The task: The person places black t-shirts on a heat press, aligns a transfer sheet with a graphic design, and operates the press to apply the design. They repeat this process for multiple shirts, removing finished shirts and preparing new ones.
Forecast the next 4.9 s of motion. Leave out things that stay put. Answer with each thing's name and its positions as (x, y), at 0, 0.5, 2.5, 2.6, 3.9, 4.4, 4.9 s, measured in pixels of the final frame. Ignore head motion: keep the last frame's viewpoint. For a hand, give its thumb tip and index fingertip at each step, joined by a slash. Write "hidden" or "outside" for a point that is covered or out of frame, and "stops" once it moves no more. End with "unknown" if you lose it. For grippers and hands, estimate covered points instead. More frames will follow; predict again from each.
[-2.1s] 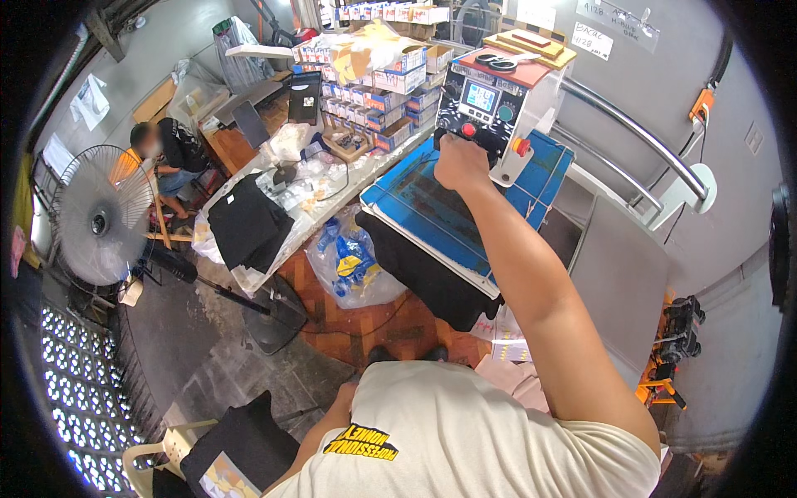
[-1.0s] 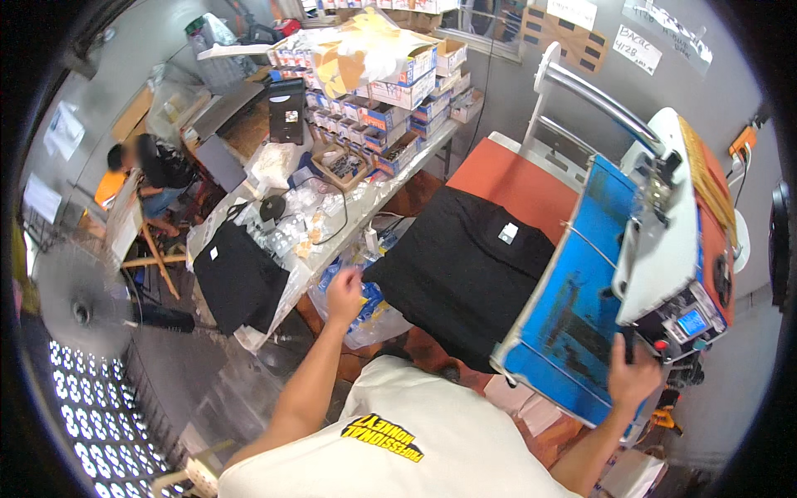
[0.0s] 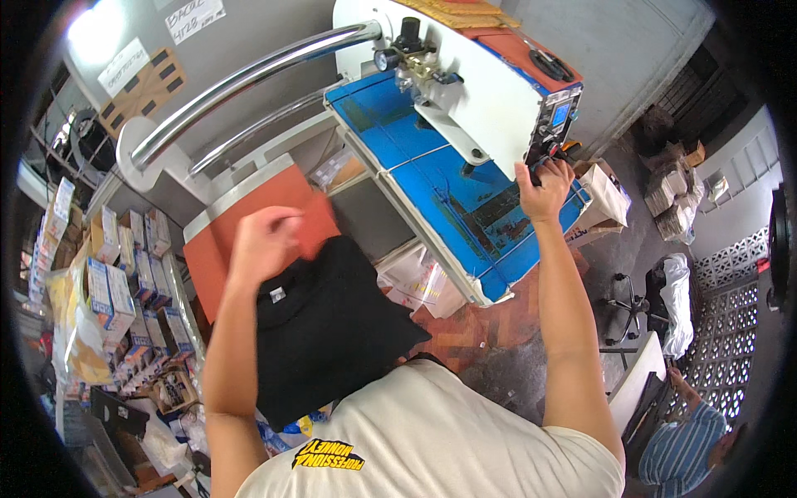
heat press head with blue platen: (467, 137) (441, 124) stops
plain black t-shirt: (326, 330) (326, 330) (286, 290) (286, 291) (294, 297) (300, 295) (277, 280)
small red rubber pad: (316, 224) (500, 208) stops
left hand: (294, 219)/(298, 215) (196, 315)/(195, 309) (250, 373)/(254, 371) (256, 384)/(261, 383) (253, 414)/(262, 409) (282, 406)/(289, 401) (191, 290)/(212, 281)
right hand: (515, 162)/(530, 169) (400, 216)/(405, 210) (388, 270)/(388, 274) (395, 278)/(392, 285) (438, 288)/(431, 289) (430, 305)/(423, 309) (353, 171)/(340, 181)

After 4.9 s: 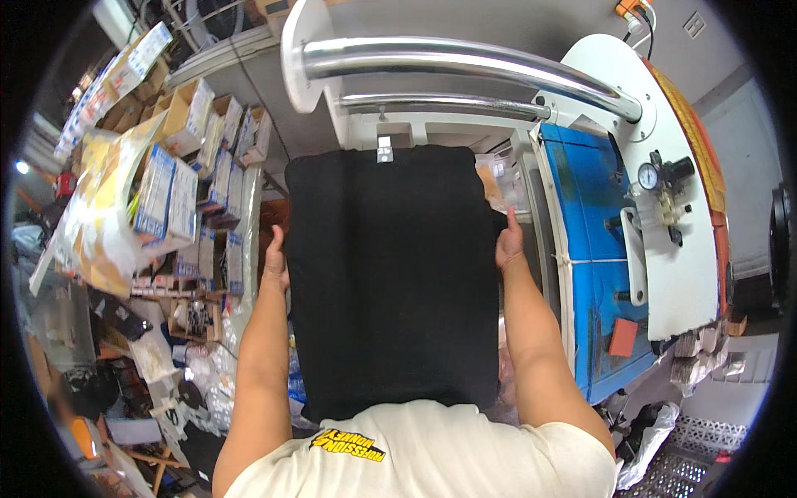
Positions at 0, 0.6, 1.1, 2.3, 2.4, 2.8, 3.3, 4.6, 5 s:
small logo transfer film: hidden hidden hidden hidden hidden hidden (217, 394) (356, 344) (442, 255)
left hand: (271, 225)/(298, 224) (265, 221)/(272, 217) (285, 216)/(295, 217) (241, 396)/(238, 394) (243, 398)/(235, 396) (213, 388)/(212, 388) (216, 391)/(216, 392) (339, 349)/(341, 340) (408, 271)/(409, 257)
right hand: (513, 208)/(490, 205) (506, 201)/(500, 199) (510, 208)/(511, 212) (505, 358)/(499, 359) (506, 364)/(502, 366) (587, 309)/(607, 280) (647, 271)/(679, 238) (413, 350)/(413, 339) (449, 251)/(447, 247)

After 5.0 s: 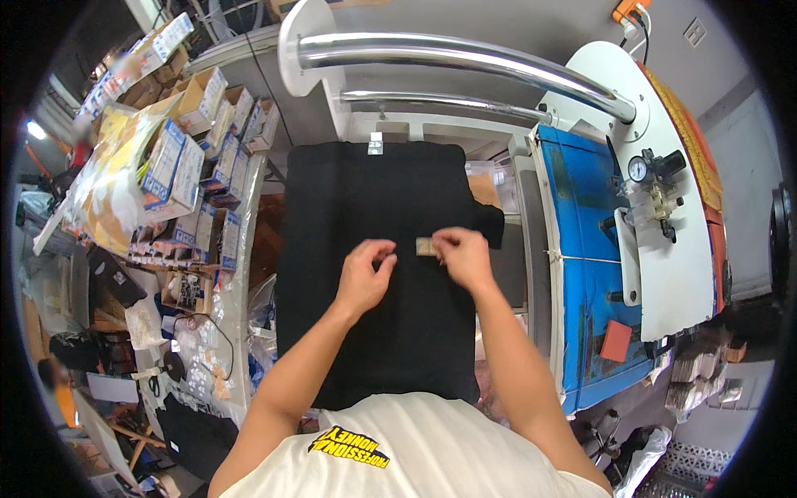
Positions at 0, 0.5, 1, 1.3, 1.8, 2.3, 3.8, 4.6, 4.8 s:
small logo transfer film: (427, 247) (422, 215) (425, 212) (421, 209) stops
left hand: (391, 258)/(393, 245) (398, 171)/(410, 164) (399, 234)/(411, 215) stops
right hand: (435, 242)/(434, 239) (447, 197)/(456, 191) (433, 236)/(443, 213) (424, 238)/(434, 213) (423, 238)/(432, 212) (423, 239)/(433, 212) (431, 231)/(432, 212) (447, 209)/(448, 204) (466, 219)/(459, 227)

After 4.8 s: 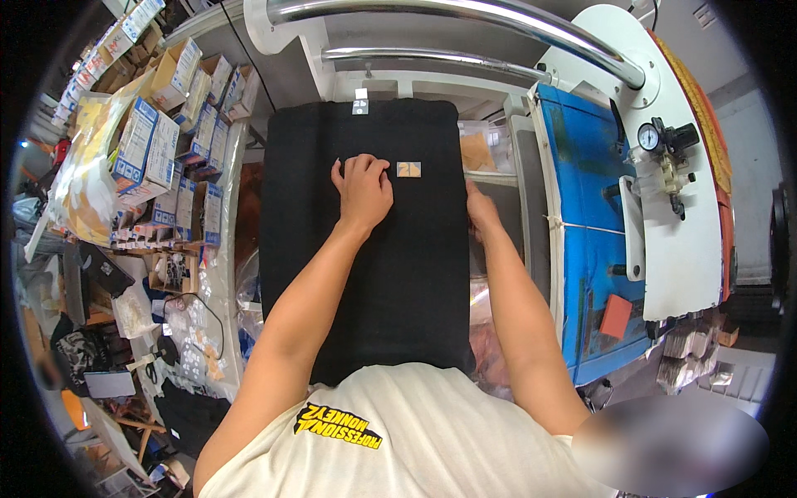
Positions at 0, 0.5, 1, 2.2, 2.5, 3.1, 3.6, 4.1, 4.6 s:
heat press head with blue platen: (631, 214) (631, 214) (631, 214) (628, 212) (630, 214) (581, 220) (490, 225) (483, 249) (478, 322)
left hand: (384, 175)/(386, 165) (382, 177)/(383, 165) (387, 180)/(388, 167) (392, 178)/(392, 164) (392, 178)/(392, 164) (372, 175)/(369, 160) (282, 389)/(280, 383) (335, 440)/(336, 439) outside
right hand: (460, 182)/(452, 190) (518, 183)/(505, 170) (479, 258)/(483, 247) (664, 299)/(667, 291) (664, 301)/(667, 292) (610, 316)/(619, 312) (515, 382)/(628, 387) (510, 381)/(626, 414) (532, 497)/(608, 467)

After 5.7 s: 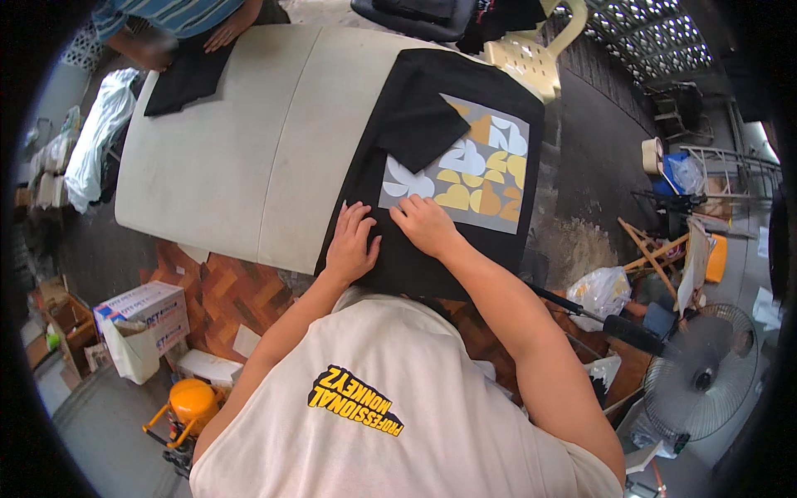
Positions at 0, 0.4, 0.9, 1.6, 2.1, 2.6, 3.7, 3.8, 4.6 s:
black t-shirt with graphic print: (436, 168) (438, 167) (425, 165) (425, 165) (422, 174) (424, 171) (436, 397) (440, 400) (298, 476)
large translucent transfer film: (463, 168) (465, 167) (456, 156) (458, 154) (497, 157) (565, 266) (469, 423) stops
left hand: (376, 237)/(374, 220) (390, 194)/(392, 177) (352, 190)/(354, 172) (372, 239)/(388, 218) (361, 257)/(376, 235) (336, 141)/(339, 119) (460, 434)/(470, 431) (464, 432)/(473, 430) (337, 475)/(335, 475)
right hand: (404, 222)/(399, 211) (400, 218)/(393, 207) (403, 207)/(396, 198) (410, 195)/(409, 185) (554, 169)/(559, 165) (572, 335)/(573, 335) (467, 401)/(469, 387) (463, 405)/(467, 393) outside

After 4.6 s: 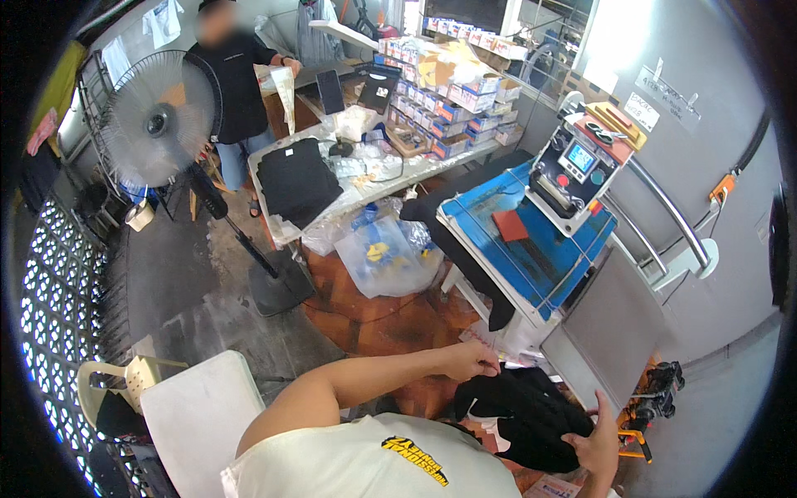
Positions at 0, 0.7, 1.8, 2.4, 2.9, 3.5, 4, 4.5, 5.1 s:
heat press head with blue platen: (550, 205) (550, 205) (550, 205) (550, 205) (550, 205) (550, 205) (550, 205) (568, 208) (631, 269)
black t-shirt with graphic print: (523, 413) (541, 433) (606, 327) (636, 319) (624, 326) stops
small logo transfer film: hidden hidden (635, 318) (631, 298) hidden hidden (450, 332) (380, 336) hidden
left hand: (491, 378)/(496, 376) (484, 411)/(488, 397) (625, 231)/(618, 220) (566, 359)/(580, 349) (508, 358)/(507, 340) (499, 368)/(498, 362) (447, 340)/(444, 337) (381, 338)/(382, 338) (384, 293)/(380, 299)
right hand: (571, 433)/(593, 401) (598, 477)/(596, 468) (673, 310)/(671, 314) (642, 305)/(640, 295) (632, 384)/(629, 386) (600, 401)/(595, 407) (496, 300)/(506, 281) (541, 217)/(557, 191) (666, 306)/(680, 317)

